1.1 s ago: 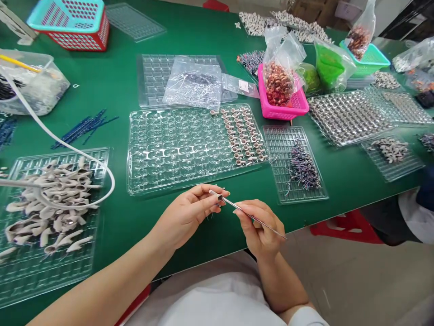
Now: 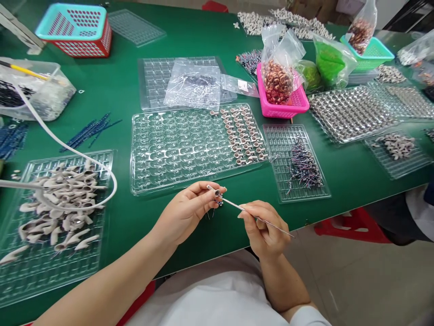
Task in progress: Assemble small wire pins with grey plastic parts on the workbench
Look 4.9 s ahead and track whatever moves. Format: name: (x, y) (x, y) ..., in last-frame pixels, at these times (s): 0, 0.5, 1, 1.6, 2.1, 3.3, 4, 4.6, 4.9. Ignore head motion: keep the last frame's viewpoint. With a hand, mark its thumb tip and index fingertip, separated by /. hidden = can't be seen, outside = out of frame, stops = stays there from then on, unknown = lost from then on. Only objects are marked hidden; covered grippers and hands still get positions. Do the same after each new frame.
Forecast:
metal tweezers: (258, 218) (275, 204) (257, 202) (257, 199) (258, 197) (255, 191) stops
grey plastic earbud shell: (214, 190) (215, 189) (225, 200) (229, 210) (230, 203) (83, 232) (17, 277) stops
left hand: (216, 189)/(220, 188) (217, 191)/(220, 188) (226, 203)/(226, 205) (225, 204)/(230, 214) (219, 202)/(225, 206) (77, 237)/(87, 226) (230, 160)/(231, 158) (244, 154)/(242, 150) (239, 148)/(239, 149)
right hand: (245, 214)/(246, 210) (262, 207)/(264, 193) (251, 201)/(261, 182) (235, 213)/(230, 208) (235, 207)/(233, 206) (228, 226)/(224, 214) (233, 221)/(227, 214) stops

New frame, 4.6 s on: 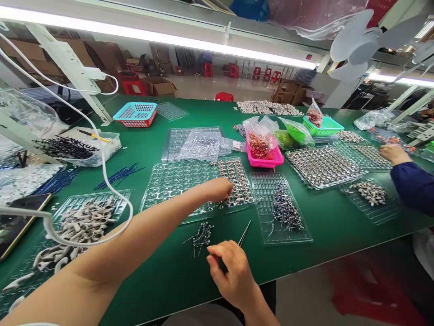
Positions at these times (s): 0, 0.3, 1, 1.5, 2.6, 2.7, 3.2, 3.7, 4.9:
grey plastic earbud shell: hidden (223, 190) (194, 220) (195, 227) (194, 240) (193, 240) (190, 242) (191, 245) hidden
thin blue wire pin: hidden hidden hidden hidden (204, 259) (205, 256) (204, 249) stops
left hand: (233, 196)/(232, 192) (226, 191)/(226, 192) (196, 224)/(199, 216) (197, 229)/(199, 229) (196, 245)/(199, 252) (200, 254)/(200, 260) (201, 246)/(198, 256) (202, 245)/(204, 253) (203, 244)/(198, 254)
right hand: (213, 259)/(207, 253) (215, 257)/(209, 251) (232, 244)/(227, 238) (211, 245)/(207, 247) (213, 261)/(207, 264) (212, 261)/(206, 265) (212, 255)/(205, 250) (214, 249)/(211, 251) (215, 250)/(211, 251)

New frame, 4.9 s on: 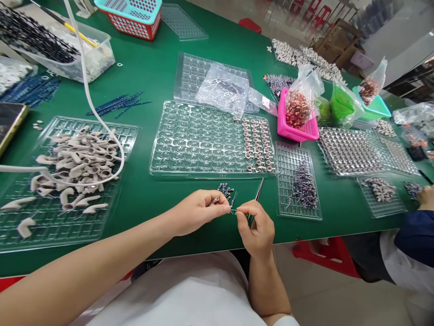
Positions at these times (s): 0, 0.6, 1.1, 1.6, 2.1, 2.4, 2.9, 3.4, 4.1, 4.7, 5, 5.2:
grey plastic earbud shell: hidden hidden (221, 204) (227, 202) (227, 203) (227, 203) (231, 205) (232, 205) (233, 209) stops
left hand: (232, 207)/(224, 215) (225, 210)/(224, 215) (222, 206)/(223, 211) (231, 206)/(236, 205) (232, 206)/(235, 205) (231, 206)/(235, 204) (231, 209)/(232, 206) (230, 208)/(234, 203) (231, 210)/(234, 206) (232, 211)/(235, 206) (233, 214)/(236, 209) (234, 216)/(237, 211)
right hand: (240, 213)/(238, 214) (248, 212)/(245, 216) (252, 213)/(250, 213) (251, 216)/(250, 215) (247, 216)/(247, 214) (246, 216)/(247, 214) (245, 214)/(243, 215) (245, 212)/(243, 216) (240, 212)/(236, 213) (240, 214)/(239, 208) (240, 215)/(239, 212) (240, 216)/(239, 213)

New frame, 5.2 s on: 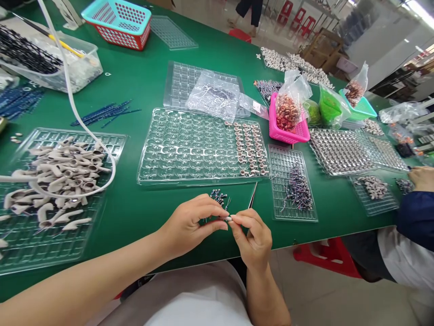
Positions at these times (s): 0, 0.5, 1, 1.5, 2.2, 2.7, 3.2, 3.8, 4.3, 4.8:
grey plastic earbud shell: (229, 218) (230, 219) (232, 216) (206, 202) hidden hidden hidden hidden hidden (26, 218)
grey plastic earbud shell: hidden hidden hidden hidden hidden hidden hidden (227, 198) (214, 197) (209, 202)
left hand: (226, 224)/(229, 218) (227, 229)/(230, 211) (223, 218)/(228, 218) (191, 202)/(194, 204) (60, 190)/(65, 186) (241, 161)/(239, 161) (245, 161)/(240, 158) (233, 197)/(226, 190) (216, 195)/(216, 195) (215, 203)/(217, 200)
right hand: (233, 223)/(231, 220) (237, 221)/(237, 224) (240, 219)/(239, 225) (238, 220)/(237, 218) (236, 225)/(234, 223) (238, 226)/(234, 227) (237, 227)/(233, 229) (251, 216)/(245, 207) (233, 212)/(231, 213) (227, 210)/(228, 213)

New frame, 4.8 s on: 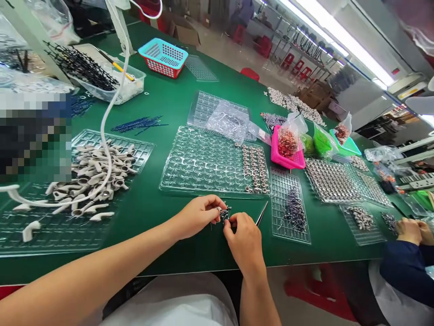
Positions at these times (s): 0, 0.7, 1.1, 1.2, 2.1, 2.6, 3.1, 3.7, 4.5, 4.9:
grey plastic earbud shell: (219, 211) (216, 210) (216, 212) (215, 213) (214, 218) (216, 217) (217, 216) (213, 208) (223, 214) (226, 215)
thin blue wire pin: hidden (229, 222) (231, 225) (231, 225) (231, 227) (231, 227) (232, 229) (234, 227) (239, 223) (239, 220)
left hand: (224, 212)/(226, 210) (230, 211)/(226, 217) (232, 223)/(224, 232) (232, 222)/(223, 232) (231, 222)/(225, 231) (232, 223)/(223, 231) (231, 224)/(222, 231) (226, 215)/(221, 220) (226, 216)/(227, 218) (228, 218)/(233, 219)
right hand: (231, 222)/(231, 225) (238, 229)/(235, 226) (234, 233)/(233, 225) (233, 233)/(233, 225) (235, 232)/(234, 230) (235, 232)/(236, 229) (236, 232)/(237, 233) (242, 232)/(242, 236) (248, 229)/(246, 233) (246, 230)/(246, 231)

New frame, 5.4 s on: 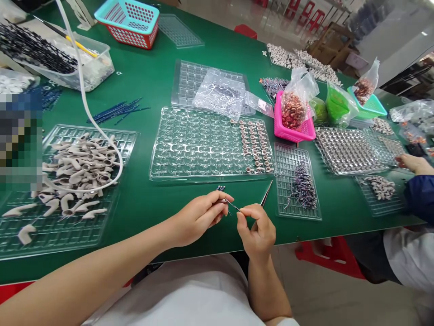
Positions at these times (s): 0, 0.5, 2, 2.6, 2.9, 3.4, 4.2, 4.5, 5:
grey plastic earbud shell: (223, 201) (222, 200) (231, 210) (232, 213) (232, 213) (233, 217) (233, 213) (232, 215) (235, 210)
left hand: (225, 202)/(233, 205) (226, 202)/(231, 200) (227, 211)/(232, 209) (229, 215)/(233, 213) (228, 217)/(234, 214) (229, 220)/(234, 217) (229, 215)/(236, 217) (230, 220)/(236, 212) (227, 212)/(230, 212)

